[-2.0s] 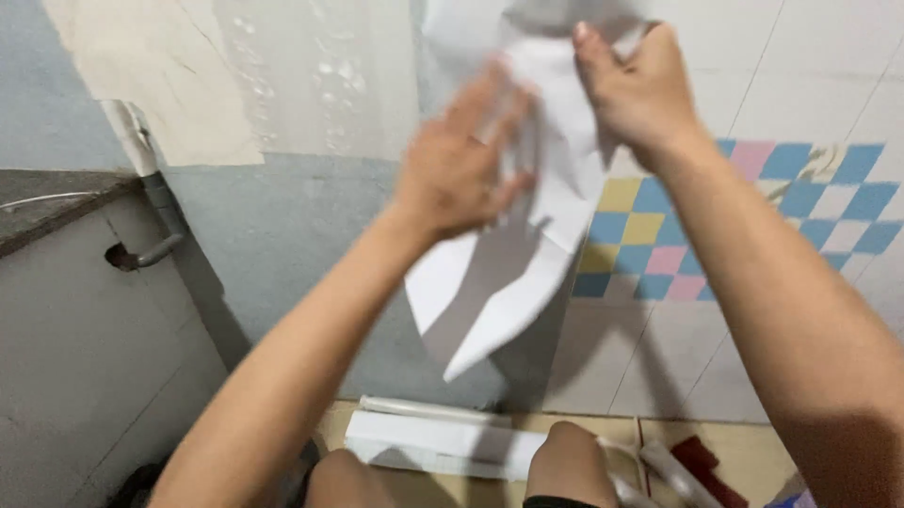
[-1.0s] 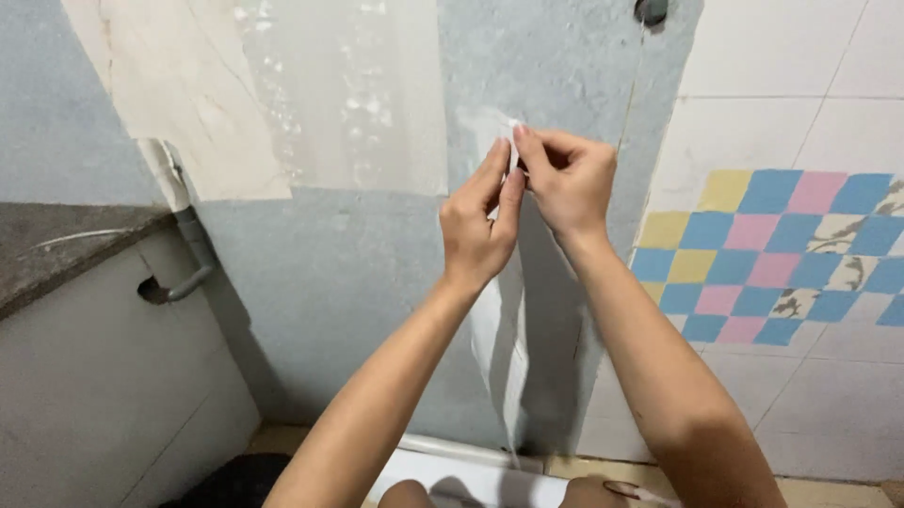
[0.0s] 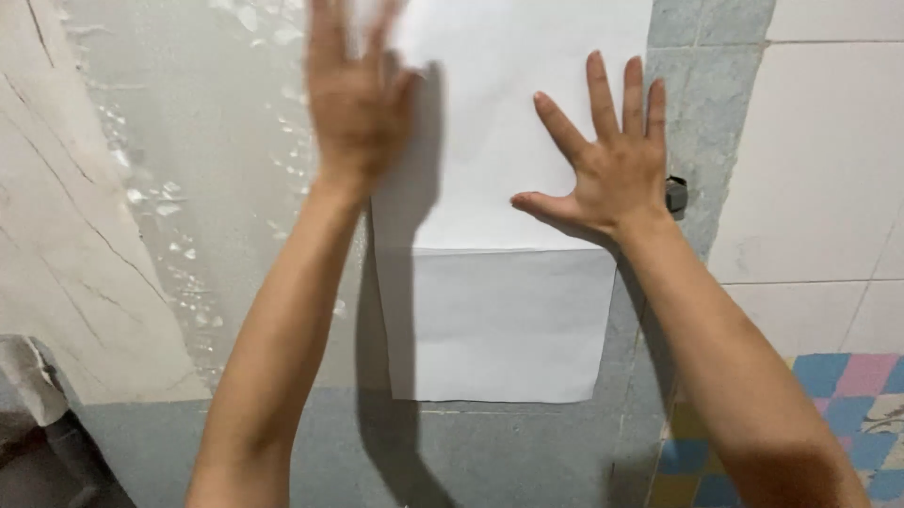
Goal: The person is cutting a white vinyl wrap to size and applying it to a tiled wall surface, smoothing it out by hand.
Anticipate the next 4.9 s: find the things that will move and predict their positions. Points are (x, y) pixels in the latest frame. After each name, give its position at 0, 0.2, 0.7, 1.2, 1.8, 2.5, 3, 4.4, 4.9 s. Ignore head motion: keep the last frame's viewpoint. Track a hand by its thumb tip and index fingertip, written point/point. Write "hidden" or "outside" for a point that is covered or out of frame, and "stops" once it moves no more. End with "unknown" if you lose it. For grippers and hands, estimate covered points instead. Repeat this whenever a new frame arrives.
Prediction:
white vinyl wrap sheet: (501, 169) (509, 168) (533, 154) (535, 156) (533, 145) (524, 149) (533, 186) outside outside
left hand: (422, 59)/outside (508, 143)/(477, 46) (514, 73)/outside (510, 81)/(462, 37) (500, 74)/(444, 30) (423, 14)/(407, 10) (452, 52)/(442, 85) outside outside
right hand: (508, 200)/(535, 95) (511, 170)/(546, 85) (466, 224)/(472, 126) (466, 225)/(475, 127) (507, 338)/(523, 288) (518, 358)/(532, 290) (521, 386)/(530, 296) outside outside

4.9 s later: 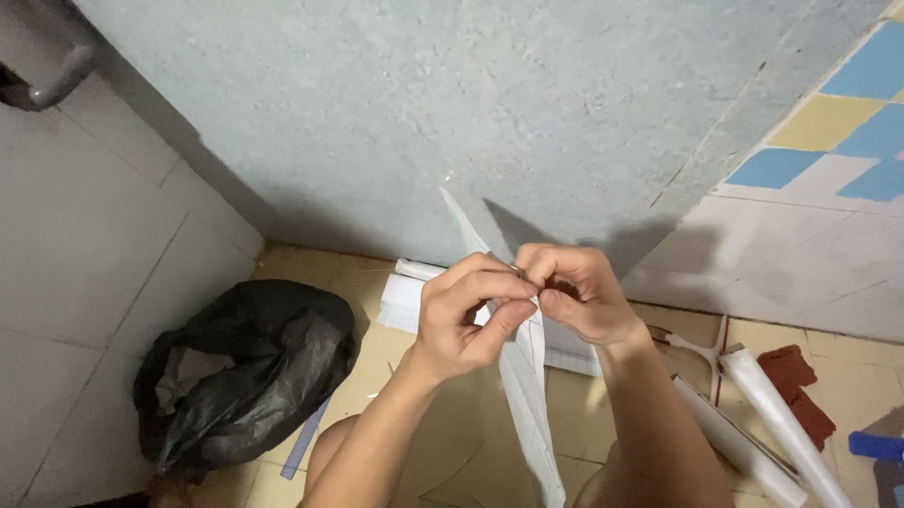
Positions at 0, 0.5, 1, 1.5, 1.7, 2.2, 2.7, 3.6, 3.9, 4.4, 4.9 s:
white vinyl wrap sheet: (517, 353) (506, 353) (489, 301) (489, 293) (489, 287) (493, 302) (503, 311) (513, 327) stops
left hand: (532, 298)/(534, 289) (525, 273)/(524, 268) (507, 242)/(502, 221) (502, 240)/(502, 218) (505, 233)/(500, 210) (515, 240)/(510, 219) (524, 245)/(515, 219) (535, 263)/(538, 253) (544, 271)/(541, 262) (541, 275)/(543, 256) (542, 278)/(540, 266)
right hand: (537, 295)/(543, 306) (517, 262)/(528, 285) (506, 231)/(507, 250) (507, 236)/(515, 227) (511, 228)/(520, 227) (520, 229)/(521, 236) (528, 227)/(533, 232) (539, 265)/(545, 263) (539, 267)/(551, 278) (545, 269)/(559, 268) (542, 274)/(557, 276)

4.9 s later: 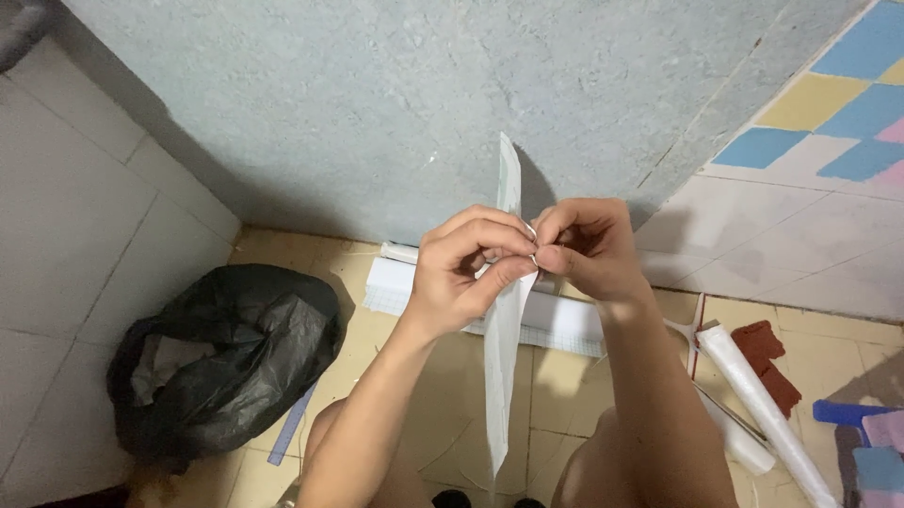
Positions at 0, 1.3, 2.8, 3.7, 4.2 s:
white vinyl wrap sheet: (503, 313) (505, 314) (502, 315) (492, 283) (500, 303)
left hand: (533, 259)/(531, 247) (537, 265)/(531, 260) (539, 272)/(533, 265) (512, 245)/(513, 214) (494, 219)/(491, 225)
right hand: (532, 255)/(546, 256) (537, 268)/(556, 260) (537, 275)/(550, 264) (514, 237)/(517, 187) (506, 262)/(504, 256)

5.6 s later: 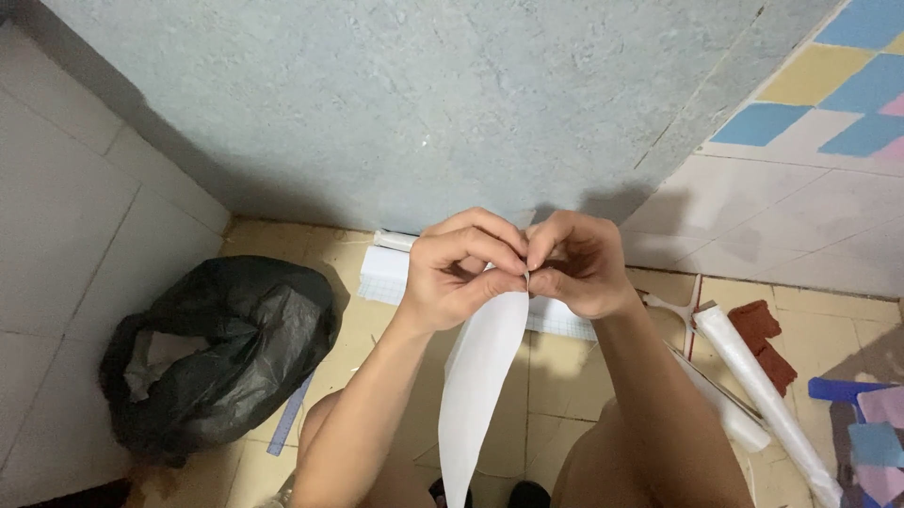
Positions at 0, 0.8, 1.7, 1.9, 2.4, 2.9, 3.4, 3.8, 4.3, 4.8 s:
left hand: (527, 281)/(517, 270) (526, 287)/(516, 281) (530, 294)/(522, 286) (528, 294)/(523, 286) (529, 296)/(524, 287) (528, 296)/(523, 286) (529, 297)/(524, 288) (528, 296)/(522, 289) (527, 295)/(519, 288) (528, 293)/(518, 279)
right hand: (529, 276)/(533, 268) (528, 281)/(539, 280) (528, 288)/(537, 284) (528, 289)/(541, 285) (528, 289)/(540, 286) (531, 293)/(541, 289) (525, 294)/(540, 288) (529, 289)/(539, 287) stops

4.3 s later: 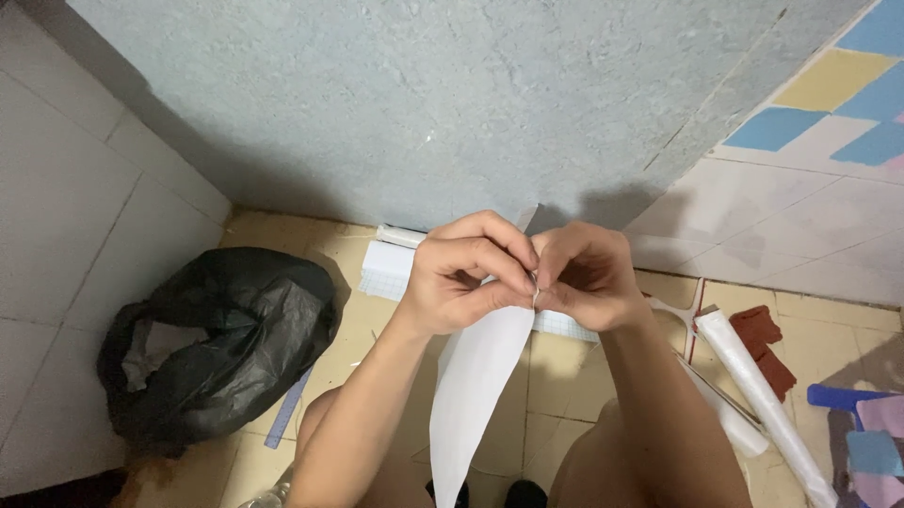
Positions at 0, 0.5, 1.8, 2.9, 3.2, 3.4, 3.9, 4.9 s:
white vinyl wrap sheet: (482, 356) (484, 355) (457, 305) (478, 342) (459, 288) (467, 267) (471, 276) (465, 274)
left hand: (532, 298)/(524, 290) (533, 296)/(524, 282) (478, 280)/(478, 269) (469, 262)/(467, 274) (502, 298)/(501, 289) (514, 315)/(518, 309) (525, 351)/(522, 337) (521, 358)/(526, 372)
right hand: (532, 292)/(542, 290) (529, 289)/(545, 286) (470, 286)/(475, 249) (484, 304)/(483, 283) (509, 308)/(505, 299) (518, 336)/(517, 317) (525, 347)/(529, 334) (530, 374)/(531, 349)

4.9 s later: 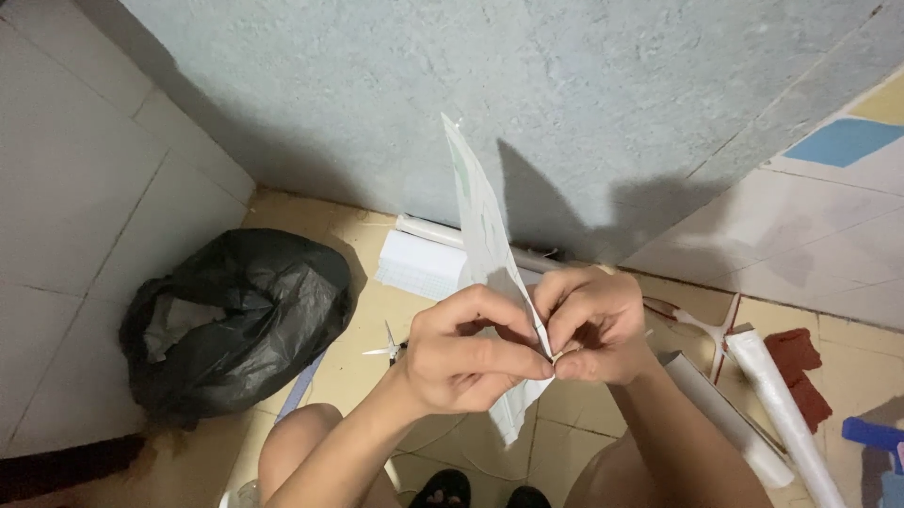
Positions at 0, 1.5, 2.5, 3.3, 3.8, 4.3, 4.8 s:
white vinyl wrap sheet: (494, 271) (483, 282) (525, 322) (493, 309) (515, 296) (506, 300) (511, 313)
left hand: (550, 360)/(554, 375) (551, 362)/(560, 375) (426, 229)/(396, 189) (536, 324)/(546, 277) (556, 339)/(560, 304) (562, 347)/(564, 341) (559, 347)/(564, 349)
right hand: (555, 377)/(557, 351) (569, 383)/(556, 359) (643, 355)/(694, 304) (516, 325)/(541, 315) (555, 346)/(567, 326) (572, 365)/(568, 342) (572, 358)/(567, 345)

